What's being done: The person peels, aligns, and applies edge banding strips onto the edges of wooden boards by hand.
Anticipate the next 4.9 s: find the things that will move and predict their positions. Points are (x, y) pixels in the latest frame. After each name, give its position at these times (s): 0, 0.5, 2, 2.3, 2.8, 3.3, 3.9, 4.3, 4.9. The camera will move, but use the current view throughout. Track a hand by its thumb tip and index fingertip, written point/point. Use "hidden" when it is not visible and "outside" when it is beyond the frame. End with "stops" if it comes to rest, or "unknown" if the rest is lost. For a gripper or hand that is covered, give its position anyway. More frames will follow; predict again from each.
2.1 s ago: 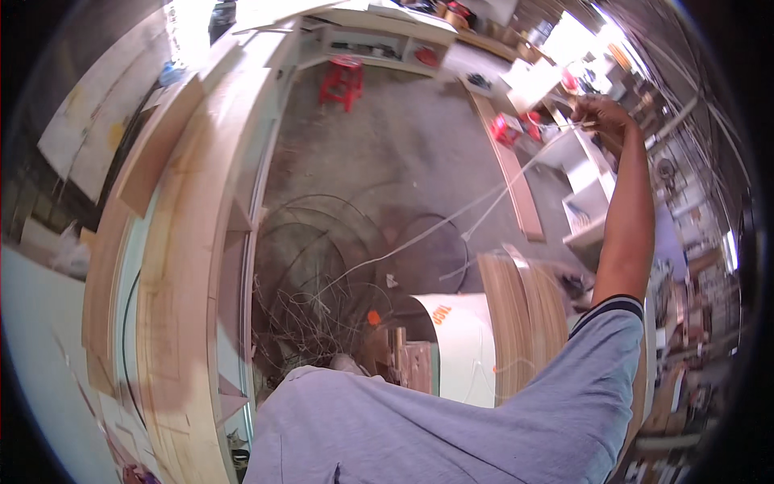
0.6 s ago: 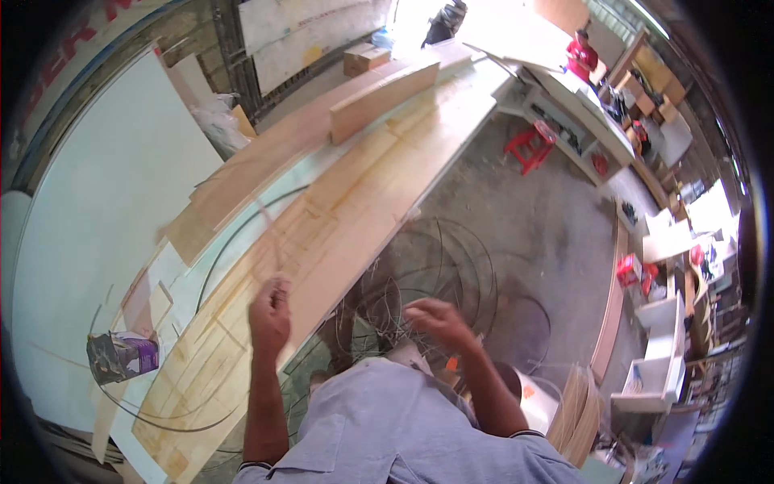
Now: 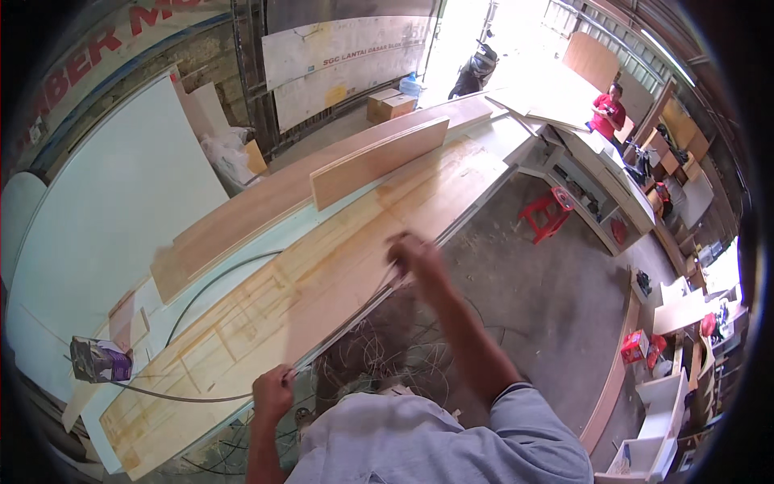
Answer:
long grey-brown edge banding strip: (242, 397) (269, 316) (322, 297) (358, 311) (365, 325) (318, 367) (295, 392) (308, 386) (329, 361)
left hand: (290, 371)/(290, 369) (165, 393)/(164, 413) (112, 414)/(107, 419) (160, 419)/(160, 426) (187, 425)/(181, 429) (182, 432)/(164, 427) (194, 432)/(178, 438) (198, 441)/(190, 441) (186, 437)/(196, 437)
right hand: (398, 242)/(389, 245) (512, 158)/(503, 151) (478, 163)/(468, 164) (459, 196)/(451, 198) (448, 217)/(452, 222) (432, 254)/(436, 252) (413, 253)/(417, 239) (406, 264)/(407, 257) (407, 260)/(417, 263)

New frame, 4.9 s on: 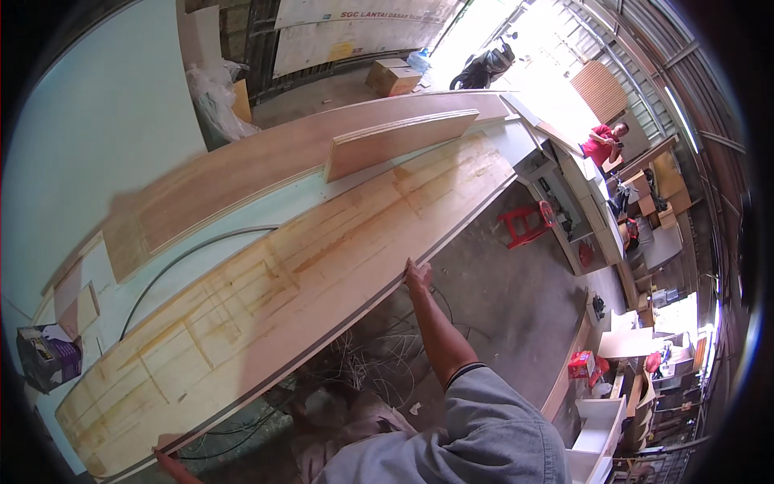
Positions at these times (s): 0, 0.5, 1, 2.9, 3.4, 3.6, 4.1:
long grey-brown edge banding strip: (302, 355) (301, 348) (300, 344) (308, 297) stops
long grey-brown edge banding strip: hidden hidden hidden hidden (360, 378) (339, 372) (418, 359)
left hand: (147, 442)/(156, 438) (141, 439)/(148, 436) (139, 437)/(149, 434) (294, 448)/(265, 447) (314, 431)/(289, 423) (288, 432)/(265, 422) (425, 344)/(419, 346)
right hand: (407, 256)/(414, 260) (401, 253)/(406, 260) (400, 254)/(404, 260) (349, 381)/(352, 380) (368, 364)/(372, 365) (358, 351)/(359, 356) (507, 286)/(492, 291)

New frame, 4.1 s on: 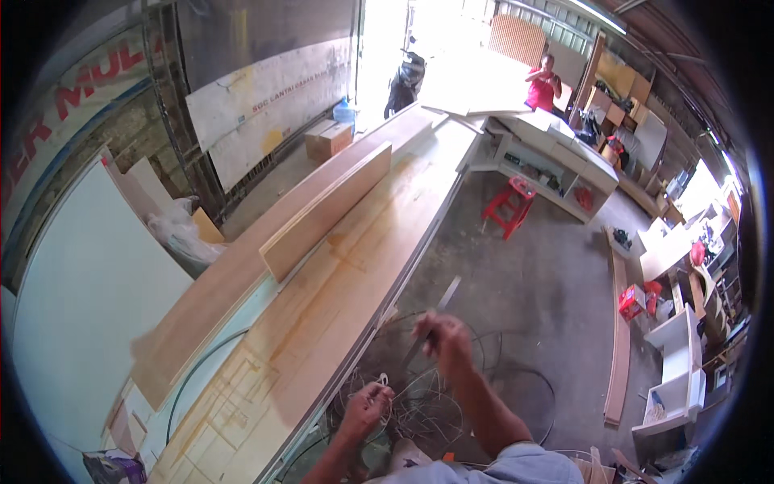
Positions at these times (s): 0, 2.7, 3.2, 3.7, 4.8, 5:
long grey-brown edge banding strip: (377, 405) (304, 373) (330, 389) (292, 445) (286, 448) (283, 455)
right hand: (439, 309)/(427, 320) (391, 201)/(389, 199) (393, 265)/(391, 268) (359, 335)/(350, 324) (367, 342)/(360, 326) (363, 341)/(358, 324)

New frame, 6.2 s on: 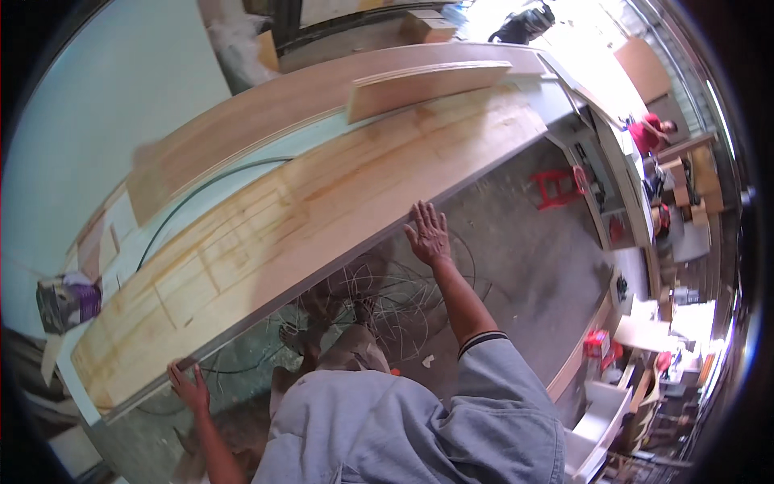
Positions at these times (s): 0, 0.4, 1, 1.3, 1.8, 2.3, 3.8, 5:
long grey-brown edge banding strip: (302, 283) (321, 269) (326, 264) (326, 265) (244, 317) stops
long grey-brown edge banding strip: hidden hidden hidden hidden hidden (345, 280) (457, 327) (411, 219)
left hand: (194, 364)/(170, 359) (194, 364)/(168, 357) (194, 366)/(167, 359) (193, 366)/(166, 359) (228, 397)/(214, 399) (295, 370)/(281, 366) (282, 377)/(269, 373) (186, 455)/(183, 471)
right hand: (406, 224)/(417, 201) (405, 223)/(418, 200) (407, 221)/(423, 201) (408, 220)/(422, 202) (393, 296)/(396, 297) (362, 268)/(359, 267) unknown

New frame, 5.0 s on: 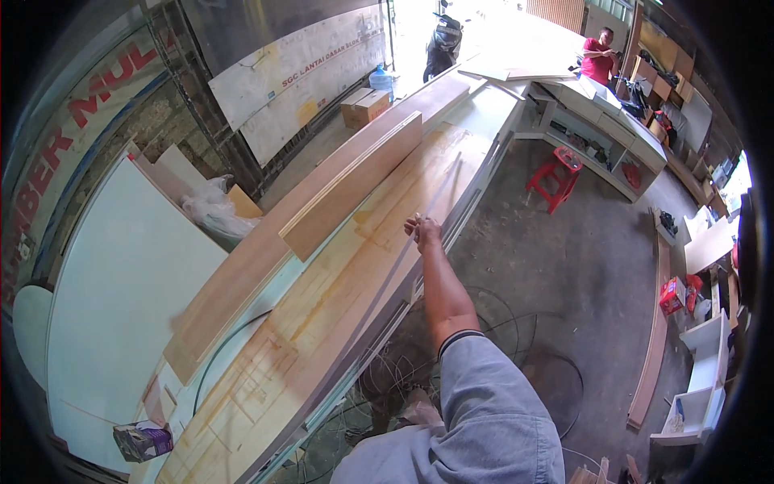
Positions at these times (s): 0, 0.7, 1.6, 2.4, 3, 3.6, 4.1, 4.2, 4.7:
long grey-brown edge banding strip: (345, 339) (296, 415) (266, 436) (293, 422) (292, 420) (294, 418) (295, 422) (295, 422) (286, 432)
left hand: outside (250, 461)/(247, 473) outside (228, 480)/outside (232, 480)/(230, 483) (240, 476)/(225, 476) stops
right hand: (418, 214)/(415, 217) (357, 311)/(351, 316) (385, 273)/(380, 284) (378, 284)/(390, 283) (379, 294)/(390, 285) (382, 304)/(389, 286) (384, 306)/(389, 286) stops

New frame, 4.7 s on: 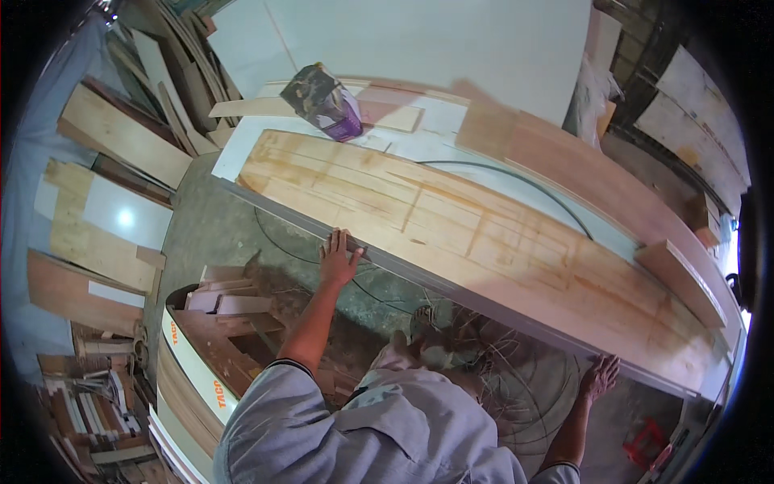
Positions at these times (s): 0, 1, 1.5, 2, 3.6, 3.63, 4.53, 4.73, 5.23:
long grey-brown edge banding strip: (447, 282) (556, 313) (641, 453) stops
long brown edge banding strip: hidden hidden hidden (445, 340) (623, 460) (623, 463) (637, 382) (615, 209) (634, 443)
left hand: (360, 246)/(342, 225) (349, 247)/(330, 232) (390, 359)/(379, 335) (404, 359)/(397, 333) (470, 329)/(468, 316) (465, 321)/(465, 308) (547, 383)/(528, 378) (478, 297)/(460, 294) (630, 447)/(610, 453)
right hand: (600, 355)/(615, 351) (611, 361)/(620, 364) (464, 381)/(465, 382) (457, 346)/(464, 345) unknown

